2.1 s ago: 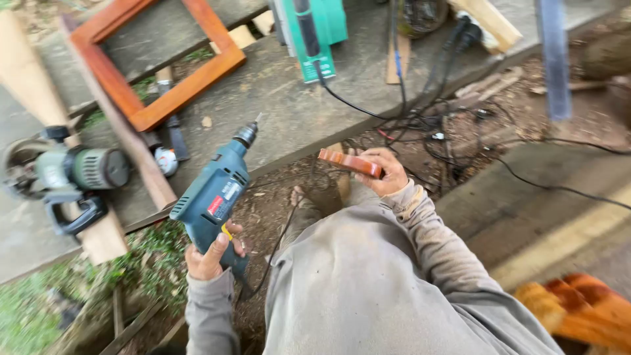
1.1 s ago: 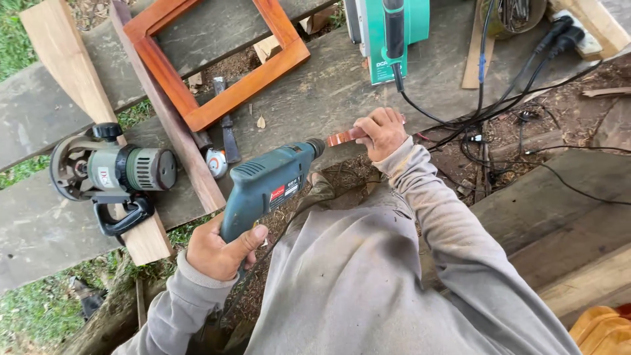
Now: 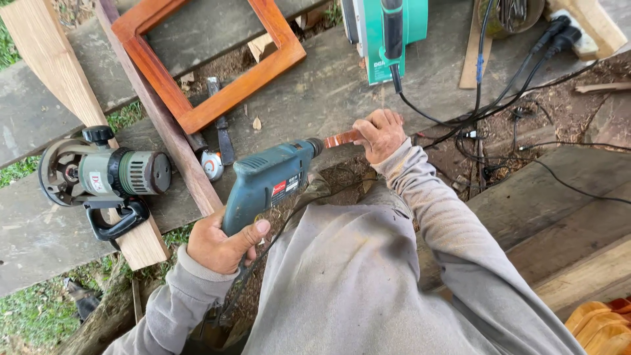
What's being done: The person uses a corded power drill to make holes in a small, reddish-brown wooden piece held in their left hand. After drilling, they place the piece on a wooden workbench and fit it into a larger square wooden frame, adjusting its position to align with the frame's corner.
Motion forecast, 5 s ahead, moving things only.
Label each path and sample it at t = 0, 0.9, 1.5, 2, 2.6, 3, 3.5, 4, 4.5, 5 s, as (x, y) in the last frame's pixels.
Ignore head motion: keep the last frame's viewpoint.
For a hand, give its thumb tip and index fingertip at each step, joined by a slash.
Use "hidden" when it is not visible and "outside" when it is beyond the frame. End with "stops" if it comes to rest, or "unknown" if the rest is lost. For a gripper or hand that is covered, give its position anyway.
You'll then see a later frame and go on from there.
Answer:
blue corded power drill: (268, 180) (267, 174) (267, 168) (243, 181) (265, 173) (267, 170) (268, 169) (268, 151) (284, 154) (284, 150)
left hand: (264, 223)/(261, 224) (261, 220)/(258, 221) (260, 211)/(256, 218) (239, 226)/(242, 231) (261, 216)/(258, 221) (263, 212)/(260, 218) (261, 210)/(258, 216) (277, 186)/(273, 198) (291, 193)/(268, 193) (291, 190)/(272, 188)
right hand: (357, 142)/(356, 129) (358, 143)/(358, 133) (358, 147)/(358, 135) (365, 135)/(367, 112) (362, 143)/(361, 131) (361, 144)/(361, 134) (361, 146)/(361, 134) (359, 138)/(360, 127) stops

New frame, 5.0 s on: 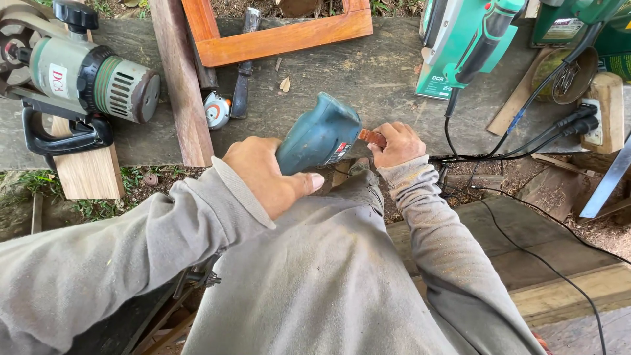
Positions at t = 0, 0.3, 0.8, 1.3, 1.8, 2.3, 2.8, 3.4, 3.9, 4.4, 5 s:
blue corded power drill: (320, 136) (324, 138) (327, 136) (330, 135) (331, 135) (332, 135) (334, 134) (324, 143) (310, 147) (312, 151) (313, 155)
small reddish-brown carved wooden piece: (379, 139) (379, 141) (379, 141) (379, 141) (379, 142) (378, 142) (378, 144) (373, 149) (381, 154) stops
left hand: (318, 182)/(288, 171) (321, 183)/(288, 171) (323, 183)/(294, 172) (326, 182)/(294, 173) (328, 178)/(300, 170) (328, 180)/(299, 172) (331, 177)/(303, 168) (308, 190)/(293, 194) (293, 197)/(276, 199) (297, 200)/(282, 193) (297, 203)/(283, 199)
right hand: (371, 146)/(376, 135) (372, 148)/(377, 136) (373, 148)/(378, 137) (373, 148)/(379, 139) (372, 149)/(378, 140) (372, 151)/(378, 140) (372, 151)/(378, 141) (372, 154)/(378, 147) (377, 157)/(378, 151) stops

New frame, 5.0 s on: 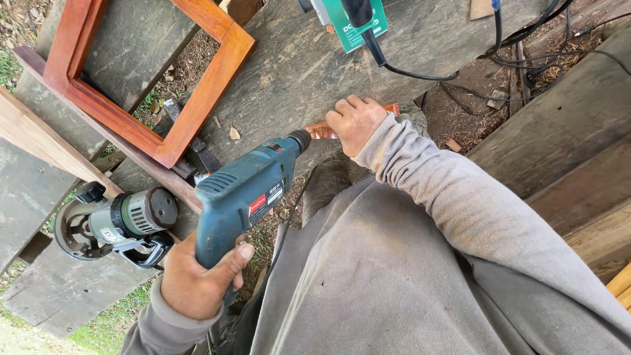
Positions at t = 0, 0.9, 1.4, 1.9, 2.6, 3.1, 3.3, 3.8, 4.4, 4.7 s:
blue corded power drill: (245, 194) (246, 187) (211, 214) (213, 227) (219, 232) (228, 229) (231, 226) (235, 232) (247, 223) (244, 224)
small reddish-brown carved wooden piece: (343, 123) (344, 120) (333, 120) (370, 158) (354, 133) (341, 113) stops
left hand: (246, 249)/(240, 248) (251, 241)/(245, 238) (219, 276)/(216, 273) (225, 286)/(233, 278) (232, 284)/(238, 270) (242, 279)/(245, 269) (244, 276)/(250, 271) (247, 281)/(255, 275) (258, 273)/(263, 269) (255, 275)/(261, 270)
right hand: (342, 129)/(338, 124) (342, 127)/(338, 120) (339, 123)/(338, 115) (359, 128)/(346, 134) (365, 150)/(351, 110) (343, 104)/(361, 93) (339, 102)/(366, 96) (345, 117)/(335, 107) (346, 115)/(342, 111) (351, 113)/(343, 111)

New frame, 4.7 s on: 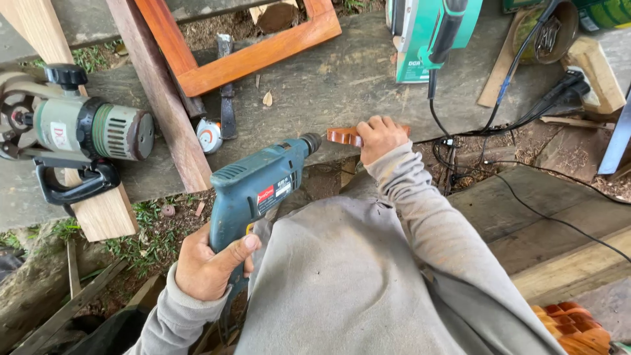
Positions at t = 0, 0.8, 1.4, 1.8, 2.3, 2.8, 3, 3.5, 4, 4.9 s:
blue corded power drill: (256, 186) (270, 191) (272, 192) (268, 193) (278, 197) (278, 195) (283, 197) (298, 204) (305, 213) (308, 217)
left hand: (251, 241)/(250, 241) (270, 249)/(268, 244) (271, 251)/(268, 244) (269, 246)/(267, 241) (280, 262)/(271, 259) (280, 257)/(271, 246) (285, 255)/(276, 247) (304, 265)/(288, 254) (310, 276)/(289, 250) (316, 276)/(292, 249)

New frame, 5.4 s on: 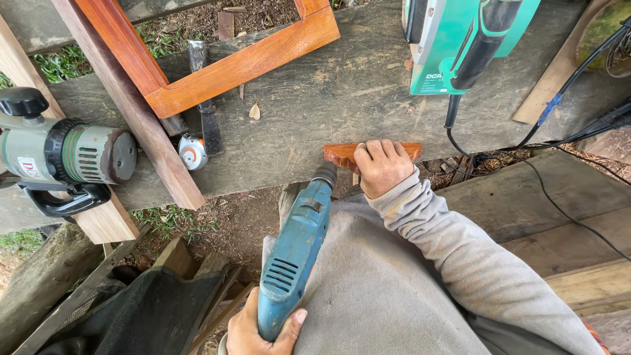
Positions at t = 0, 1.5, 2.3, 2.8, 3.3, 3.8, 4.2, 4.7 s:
blue corded power drill: (298, 244) (284, 257) (215, 233) (230, 232) (223, 235) (228, 236) (234, 235) (240, 235)
small reddish-brown carved wooden piece: (372, 153) (374, 155) (376, 218) (381, 206) (386, 186) (389, 158) (390, 145) (392, 165)
left hand: (301, 312)/(279, 281) (287, 329)/(272, 303) (227, 295)/(227, 284) (236, 291)/(235, 285) (231, 299)/(230, 289) (235, 297)/(230, 279) (240, 295)/(240, 286) (244, 293)/(243, 286)
right hand: (365, 164)/(361, 151) (364, 161)/(364, 155) (372, 214)/(372, 175) (374, 212)/(379, 178) (394, 181)/(387, 141) (401, 150)/(397, 133) (406, 139)/(409, 122) (399, 168)/(417, 134)

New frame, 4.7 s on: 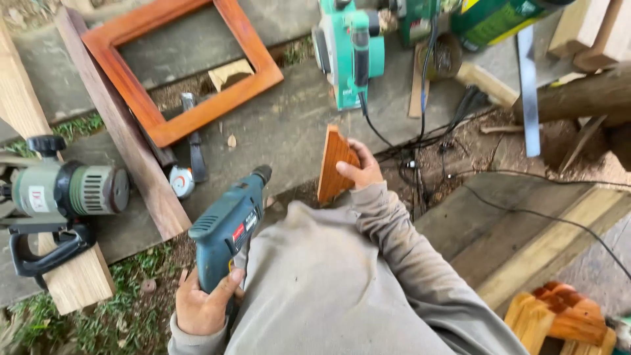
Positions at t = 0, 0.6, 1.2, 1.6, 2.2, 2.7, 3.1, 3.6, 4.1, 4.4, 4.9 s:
blue corded power drill: (229, 220) (232, 216) (239, 226) (250, 222) (257, 220) (264, 217) (275, 219) (276, 232) (276, 234) (272, 230) (219, 208)
small reddish-brown carved wooden piece: (336, 164) (338, 167) (321, 162) (320, 158) (321, 159) (322, 159) (323, 159) (324, 153) (323, 153) (322, 150) (331, 178)
left hand: (237, 272)/(234, 273) (239, 269)/(236, 268) (244, 277)/(240, 278) (256, 274)/(251, 275) (263, 275)/(255, 275) (272, 275)/(261, 273) (284, 271)/(265, 270) (289, 278)/(268, 269) (291, 280)/(268, 261) (288, 284)/(271, 277) (225, 259)/(227, 249)
right hand: (341, 162)/(346, 140) (342, 164)/(345, 143) (320, 165)/(308, 160) (320, 165)/(311, 156) (320, 165)/(311, 157) (317, 166)/(312, 161) (318, 167)/(314, 161) (318, 165)/(310, 153) (316, 167)/(308, 153) (316, 166)/(307, 153) (324, 178)/(322, 158)

